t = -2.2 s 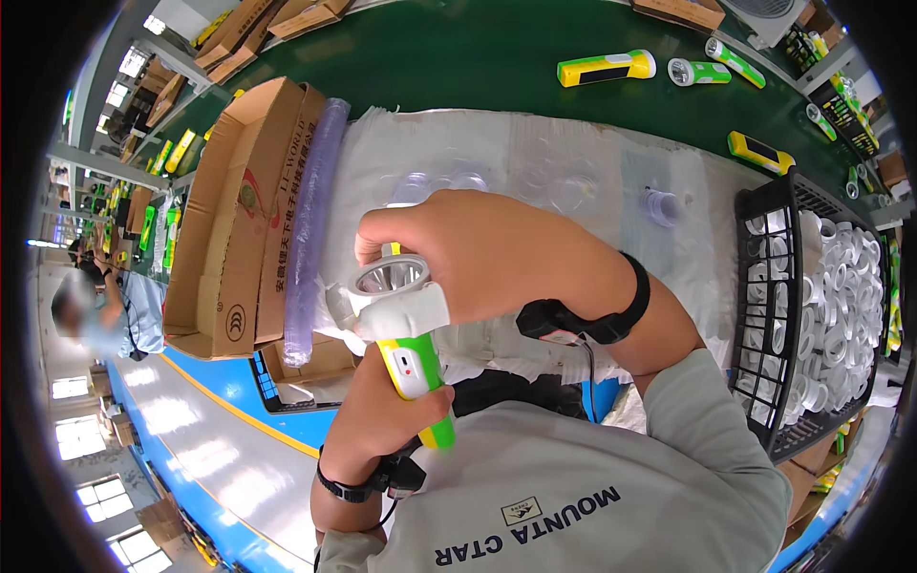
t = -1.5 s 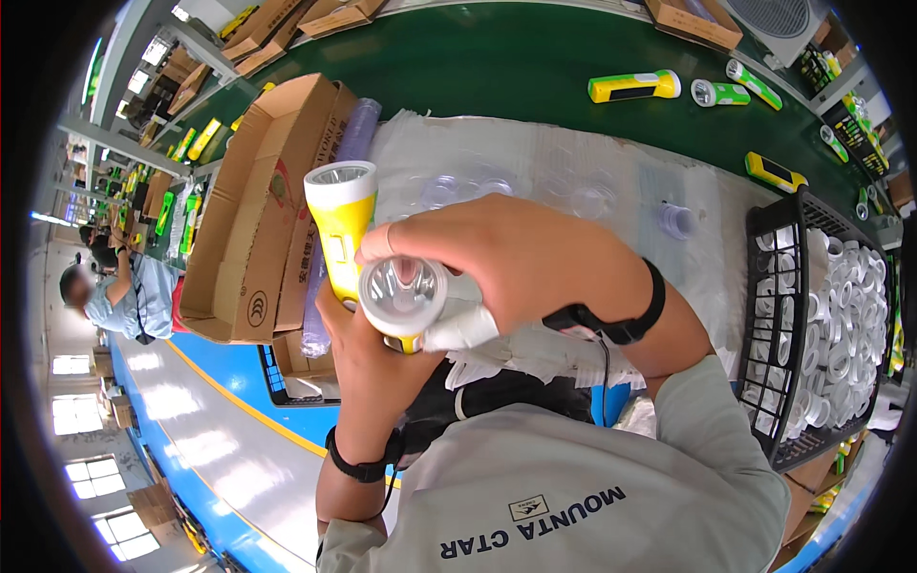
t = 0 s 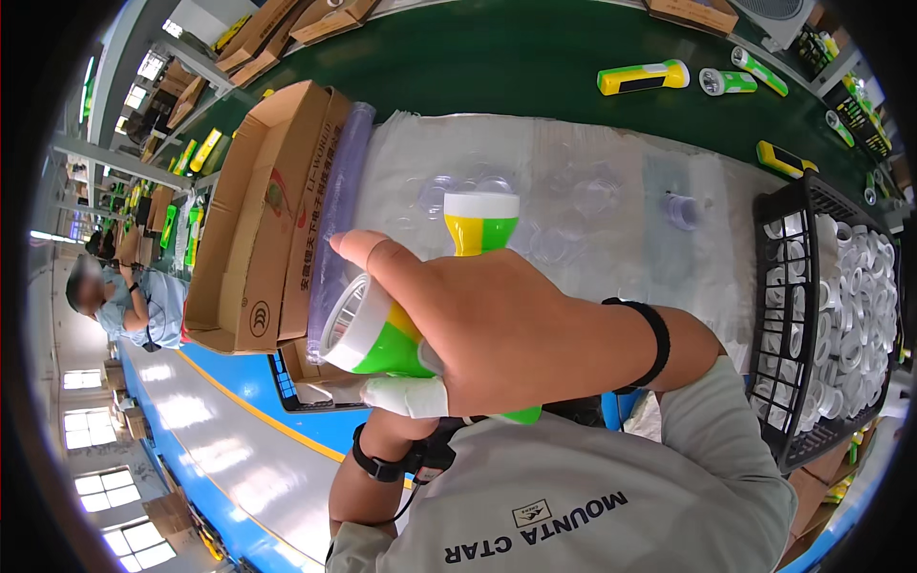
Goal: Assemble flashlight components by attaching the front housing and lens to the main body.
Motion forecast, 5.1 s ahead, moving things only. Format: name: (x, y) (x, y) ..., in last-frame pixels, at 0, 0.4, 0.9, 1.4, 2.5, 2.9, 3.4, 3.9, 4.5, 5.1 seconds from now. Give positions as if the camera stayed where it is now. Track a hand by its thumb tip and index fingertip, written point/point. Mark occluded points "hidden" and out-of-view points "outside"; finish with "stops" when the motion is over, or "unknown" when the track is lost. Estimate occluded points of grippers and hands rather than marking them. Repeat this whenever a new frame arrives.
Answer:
green and yellow flashlight: (423, 358) (418, 353) (419, 339) (397, 281) (404, 180) (364, 182) (434, 345) (533, 340) (647, 327) (652, 332)
green and yellow flashlight: (480, 236) (488, 233) (446, 213) (301, 285) (371, 273) (365, 249) stops
white lens ring: (351, 322) (347, 299) (353, 269) (415, 192) hidden hidden (444, 323) (557, 331) (676, 336) (700, 326)
left hand: (458, 406)/(461, 339) (453, 395)/(463, 321) (441, 395)/(469, 324) (405, 351)/(366, 325) (386, 309)/(360, 262) (370, 288)/(344, 256) (464, 360)/(464, 317) (532, 406)/(552, 361) (645, 372)/(676, 324) (652, 350)/(666, 260)
right hand: (402, 374)/(367, 259) (409, 375)/(370, 246) (388, 332)/(371, 245) (408, 270)/(400, 160) (475, 93)/(420, 143) (452, 115)/(422, 168) (433, 352)/(436, 309) outside (665, 393)/(657, 359) (697, 369)/(690, 342)

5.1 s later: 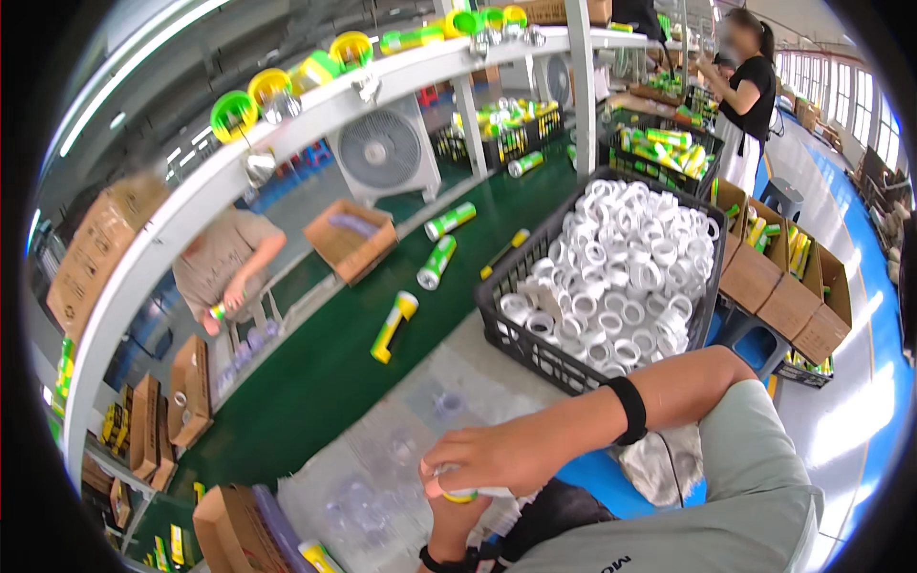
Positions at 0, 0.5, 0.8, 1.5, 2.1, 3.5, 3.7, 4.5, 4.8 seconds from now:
green and yellow flashlight: (457, 491) (416, 526) (418, 528) (424, 535) (425, 538) (411, 534) (416, 543) (426, 555) (428, 541)
white lens ring: hidden hidden hidden hidden (553, 277) hidden hidden (245, 522) (403, 536)
left hand: (494, 486)/(442, 450) (433, 527)/(398, 509) (398, 554)/(368, 540) (426, 527)/(404, 516) (435, 546)/(395, 514) (424, 541)/(397, 520) (427, 547)/(399, 523) (459, 550)/(388, 533) (457, 536)/(374, 520)
right hand: (490, 483)/(439, 493) (95, 127)/(94, 110) (76, 209)/(85, 189) (589, 297)/(570, 296) (559, 303)/(549, 286) unknown

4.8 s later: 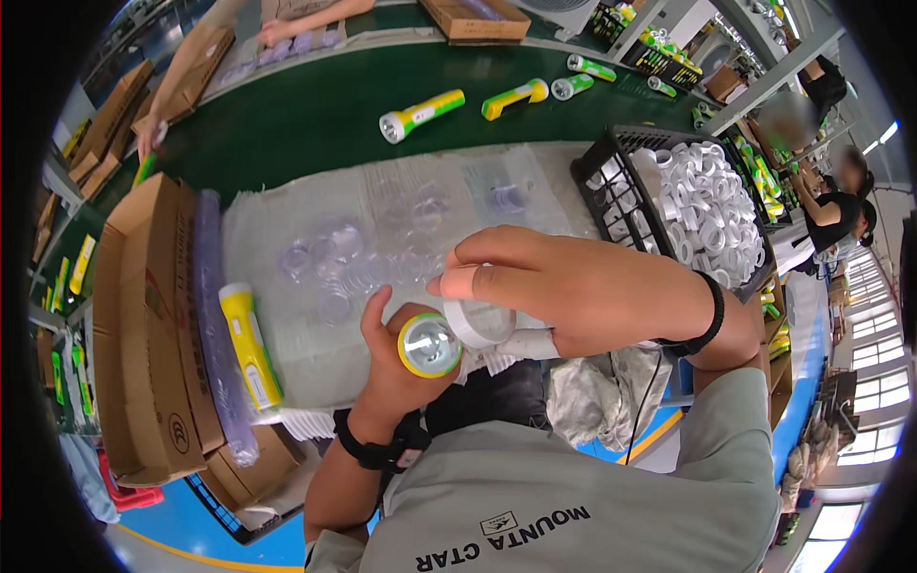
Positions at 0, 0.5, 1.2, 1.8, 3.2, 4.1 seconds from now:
green and yellow flashlight: (430, 347) (441, 373) (441, 354) (430, 340) (441, 342) (442, 327)
white lens ring: (479, 315) (443, 372) (447, 343) (441, 324) (444, 336) (453, 310)
left hand: (456, 356)/(386, 285) (482, 362)/(408, 292) (437, 368)/(454, 336) (442, 365)/(443, 326) (444, 359)/(455, 320) (447, 363)/(455, 319)
right hand: (518, 325)/(440, 290) (477, 367)/(442, 352) (467, 347)/(442, 315) (436, 355)/(434, 306) (457, 371)/(445, 306) (469, 345)/(447, 286)

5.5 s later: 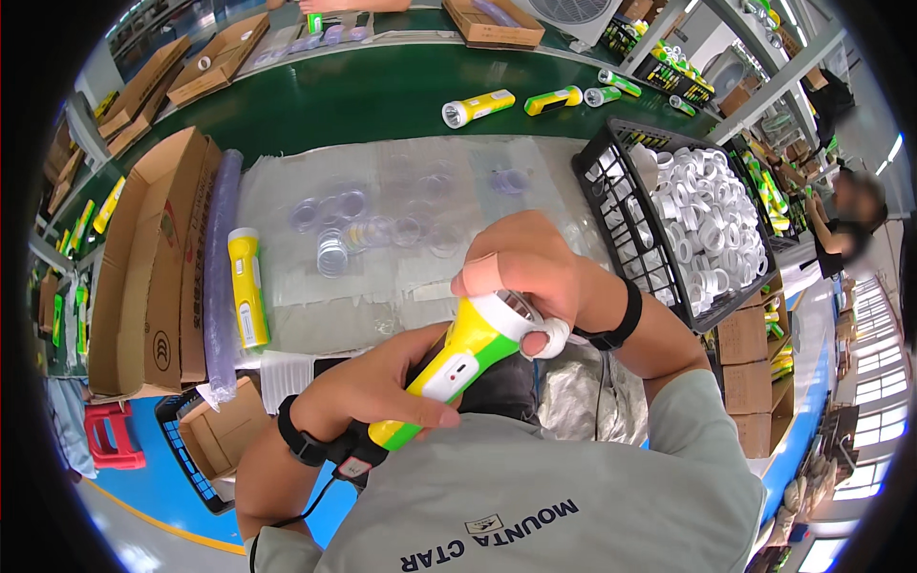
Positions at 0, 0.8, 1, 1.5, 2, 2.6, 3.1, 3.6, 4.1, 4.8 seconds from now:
green and yellow flashlight: (451, 372) (446, 294) (449, 314) (465, 310) (485, 320) (443, 232) (409, 119) (429, 116) stops
green and yellow flashlight: (248, 288) (248, 288) (248, 288) (248, 288) (248, 288) (248, 288) (248, 288) (247, 286) (360, 364) (404, 372)
white lens ring: (509, 311) (479, 262) (494, 294) (512, 261) (536, 257) (515, 191) (440, 98) (465, 101) stops
left hand: (459, 413)/(475, 345) (439, 346)/(426, 283) (419, 335)/(417, 282) (429, 371)/(420, 312) (461, 407)/(436, 337) (365, 288)/(382, 228) (377, 140)/(377, 112) (257, 288)/(227, 266) (389, 370)/(369, 338) (426, 398)/(395, 353)
right hand: (490, 336)/(461, 283) (520, 285)/(464, 219) (486, 337)/(474, 245) (538, 302)/(511, 193) (527, 314)/(490, 224) (489, 283)/(502, 234) (500, 285)/(504, 254) (505, 278)/(502, 261) (373, 319)/(345, 269) (412, 329)/(380, 310)

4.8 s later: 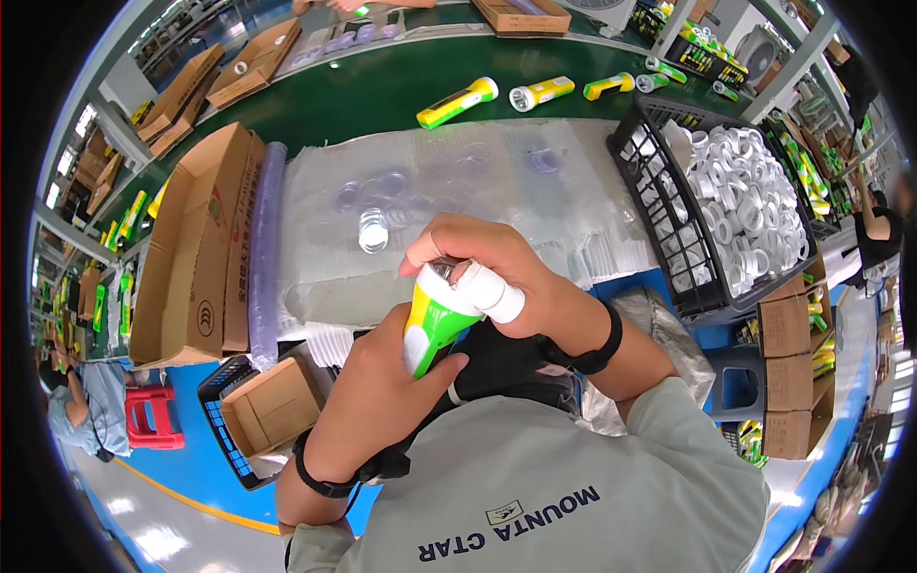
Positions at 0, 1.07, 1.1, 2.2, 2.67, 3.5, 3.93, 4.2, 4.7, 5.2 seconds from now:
green and yellow flashlight: (434, 327) (448, 314) (450, 312) (481, 301) (488, 279) (499, 275) (507, 264) (495, 267) (459, 299) (421, 220)
left hand: (458, 360)/(431, 317) (466, 350)/(437, 299) (469, 351)/(442, 302) (467, 341)/(446, 264) (457, 355)/(437, 285) (493, 371)/(464, 279) (475, 350)/(474, 276) (441, 337)/(468, 283) (439, 350)/(416, 297) (371, 259)/(372, 219)
right hand: (441, 282)/(414, 269) (467, 268)/(425, 252) (474, 263)/(428, 248) (523, 292)/(496, 226) (575, 267)/(556, 165) (528, 248)/(495, 197) (543, 250)/(507, 202) (520, 261)/(503, 197) (488, 298)/(482, 220) (532, 257)/(546, 214)

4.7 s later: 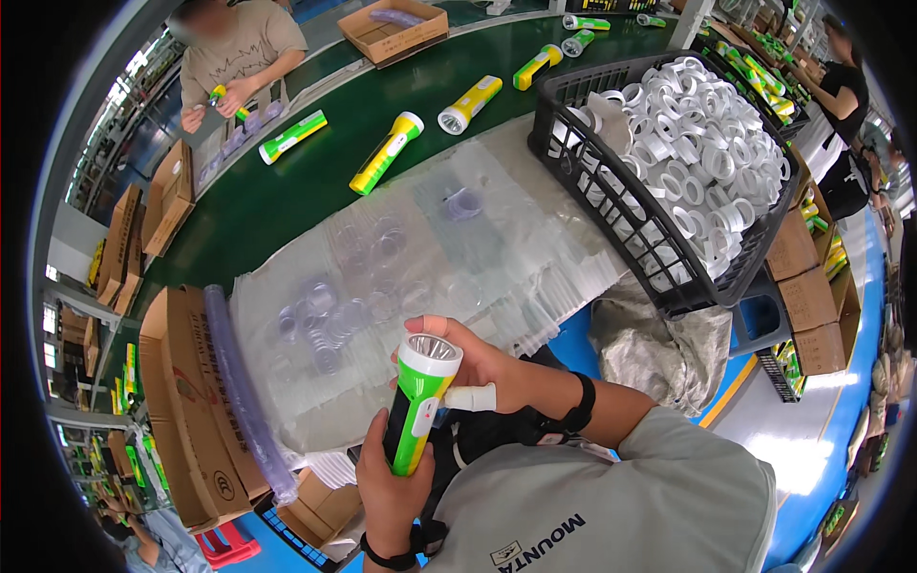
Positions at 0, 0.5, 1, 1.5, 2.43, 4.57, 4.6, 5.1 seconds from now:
green and yellow flashlight: (418, 405) (348, 347) (294, 220) (301, 191) stops
open green and yellow flashlight body: hidden hidden hidden hidden hidden (328, 471) (345, 462) (386, 435)
silver reflector cone: hidden hidden hidden hidden hidden (331, 413) (343, 404) (403, 422)
left hand: (423, 447)/(380, 413) (324, 396)/(301, 374) (265, 242)/(270, 247) (251, 210)/(247, 237) (235, 482)/(231, 492) (352, 491)/(326, 443) (368, 484)/(343, 433) (447, 444)/(427, 387)
right hand: (441, 405)/(407, 322) (485, 316)/(483, 265) (482, 324)/(471, 289) (487, 327)/(474, 295) (479, 308)/(485, 316) (345, 442)/(305, 380) (359, 439)/(316, 378) (432, 456)/(383, 434)

